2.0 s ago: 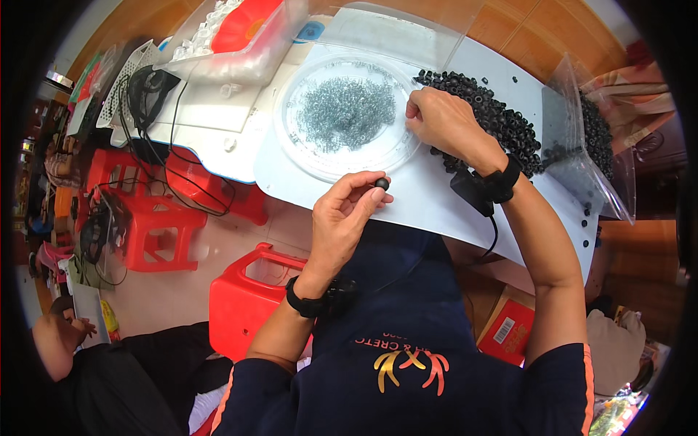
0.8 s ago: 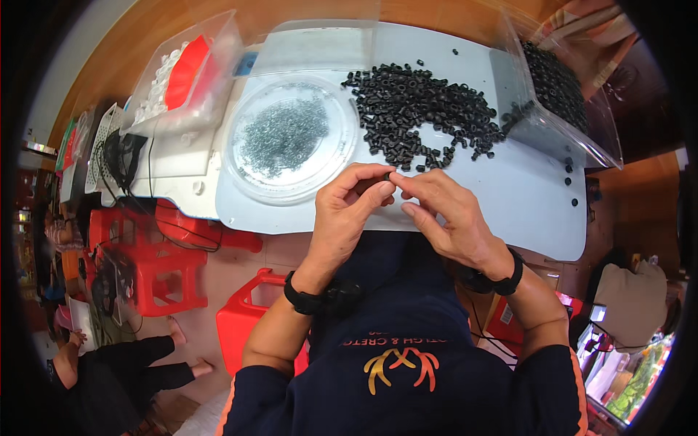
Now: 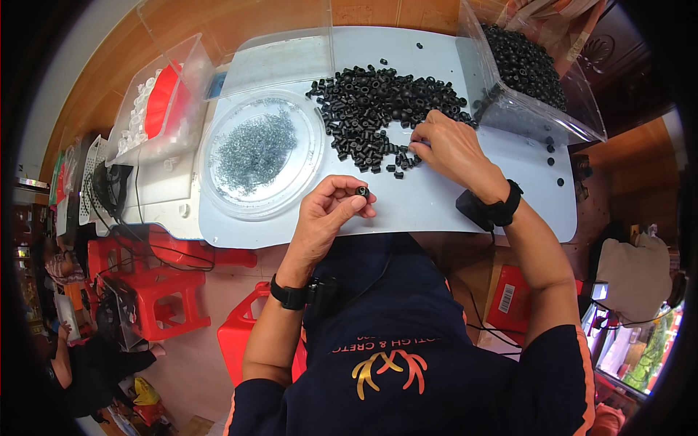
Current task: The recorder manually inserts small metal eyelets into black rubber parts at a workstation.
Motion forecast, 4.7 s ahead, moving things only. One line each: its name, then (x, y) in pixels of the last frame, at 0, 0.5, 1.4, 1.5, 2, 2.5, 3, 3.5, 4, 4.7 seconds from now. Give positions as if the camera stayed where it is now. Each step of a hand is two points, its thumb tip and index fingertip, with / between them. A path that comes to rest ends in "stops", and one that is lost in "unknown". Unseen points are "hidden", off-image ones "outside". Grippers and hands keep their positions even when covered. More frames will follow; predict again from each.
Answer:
black rubber cap: (362, 193) (373, 184) (375, 180) (375, 180) (375, 180) (382, 185) (387, 197) (385, 191) (382, 194) (375, 183)
small metal eyelet: (362, 191) (373, 183) (375, 179) (375, 179) hidden hidden hidden hidden hidden hidden
small black rubber insert: hidden (391, 156) (394, 168) (390, 171) (380, 179) (390, 183) (397, 197) (394, 190) (392, 192) (384, 182)
left hand: (360, 199)/(362, 186) (372, 196)/(373, 174) (372, 192)/(376, 171) (372, 190)/(376, 170) (373, 189)/(378, 169) (384, 203)/(386, 173) (388, 212)/(398, 182) (388, 203)/(394, 177) (387, 207)/(392, 181) (374, 196)/(377, 168)
right hand: (418, 146)/(419, 140) (398, 159)/(383, 151) (402, 170)/(392, 156) (397, 172)/(388, 158) (390, 179)/(386, 168) (396, 182)/(389, 173) (406, 192)/(388, 195) (400, 183)/(385, 188) (401, 185)/(386, 194) (392, 186)/(385, 177)

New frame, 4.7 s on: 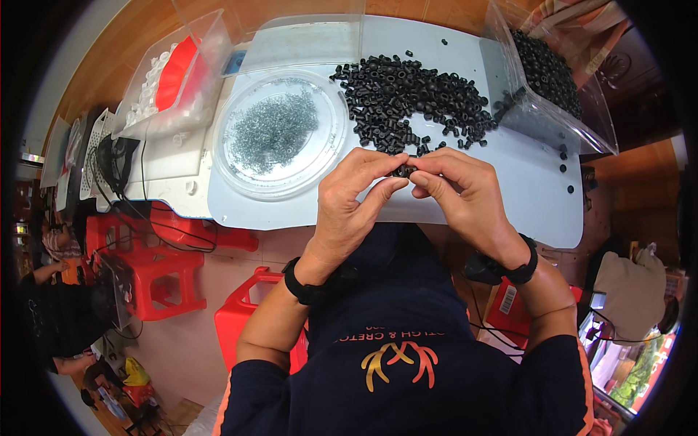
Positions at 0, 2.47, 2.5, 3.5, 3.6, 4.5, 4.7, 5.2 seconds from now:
left hand: (397, 184)/(404, 157) (367, 205)/(376, 191) (367, 202)/(376, 189) (366, 199)/(377, 183) (368, 199)/(378, 185) (381, 191)/(389, 175) stops
right hand: (418, 176)/(411, 167) (427, 132)/(423, 125) (421, 126)/(418, 119) (393, 138)/(388, 125) (393, 142)/(384, 131) (427, 110)/(422, 102) (408, 118)/(401, 105) (411, 100)/(404, 90)

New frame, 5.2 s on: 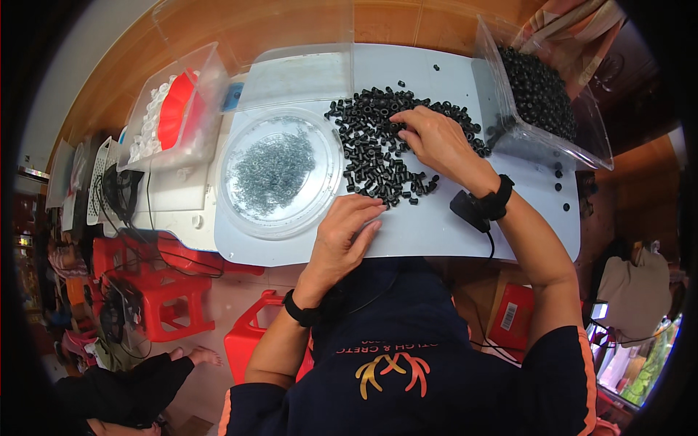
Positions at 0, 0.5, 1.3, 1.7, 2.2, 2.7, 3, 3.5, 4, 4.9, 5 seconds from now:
black rubber cap: hidden hidden (351, 229) (321, 247) (318, 240) (315, 227) (326, 216) (350, 213) (384, 233) (384, 231) (393, 233)
small metal eyelet: hidden hidden hidden hidden hidden hidden (322, 207) (355, 220) (385, 232) (384, 230) (394, 232)
left hand: (375, 224)/(382, 209) (376, 223)/(382, 208) (344, 236)/(343, 220) (322, 255)/(318, 240) (317, 249)/(314, 233) (315, 235)/(309, 215) (324, 226)/(321, 206) (352, 222)/(351, 204) (381, 241)/(385, 227) (382, 239)/(385, 222) (391, 242)/(396, 222)
right hand: (404, 134)/(397, 123) (390, 142)/(384, 125) (360, 227)/(346, 196) (331, 247)/(320, 229) (335, 169)/(342, 159) (333, 168)/(341, 158) (325, 206)/(329, 199) (378, 231)/(363, 219) (444, 200)/(439, 192) (436, 200)/(432, 191) (432, 201)/(425, 192)

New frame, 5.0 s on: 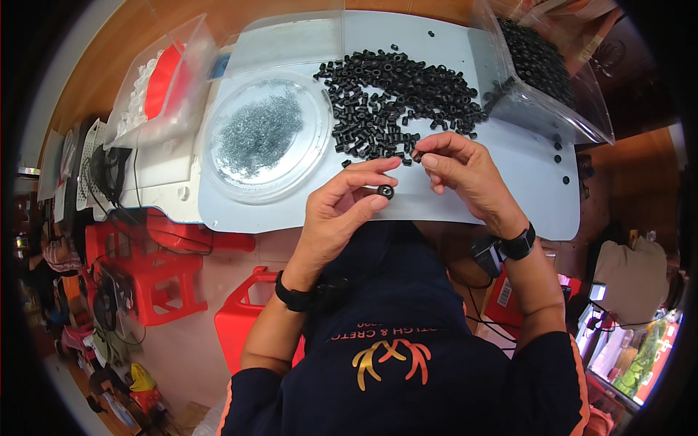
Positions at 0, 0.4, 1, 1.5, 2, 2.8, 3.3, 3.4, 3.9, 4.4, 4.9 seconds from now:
black rubber cap: (385, 192) (392, 194) (383, 181) (386, 181) (384, 180) (400, 194) (403, 188) (420, 169) hidden hidden hidden
small black rubber insert: (417, 156) (402, 156) (403, 170) (393, 176) (389, 179) (411, 194) hidden hidden hidden hidden hidden
left hand: (383, 202)/(388, 180) (388, 204)/(393, 184) (379, 192)/(382, 171) (380, 190)/(384, 170) (381, 185)/(390, 167) (401, 207)/(413, 181) (400, 201)/(414, 165) (394, 195)/(400, 154) (371, 195)/(378, 174) stops
right hand: (427, 159)/(419, 150) (408, 161)/(394, 147) (411, 172)/(400, 162) (400, 181)/(396, 170) (396, 181)/(393, 174) (417, 192)/(397, 189) (418, 189)/(399, 184) (436, 172)/(421, 160) (518, 68)/(511, 52) (407, 107)/(402, 100) (408, 113)/(406, 108)

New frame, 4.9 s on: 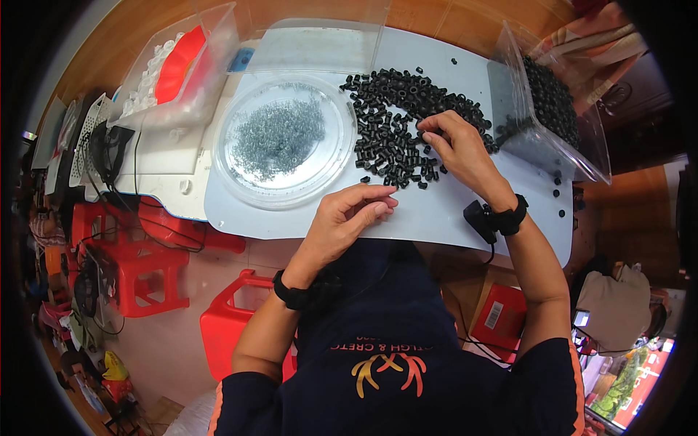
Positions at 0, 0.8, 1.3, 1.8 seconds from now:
black rubber cap: hidden (421, 146) (363, 219) (314, 215)
left hand: (383, 210)/(393, 192) (380, 203)/(388, 186) (357, 223)/(361, 206) (311, 223)/(310, 203)
right hand: (428, 137)/(426, 132) (425, 156)/(422, 144) (384, 222)/(381, 210) (355, 167)/(346, 157)

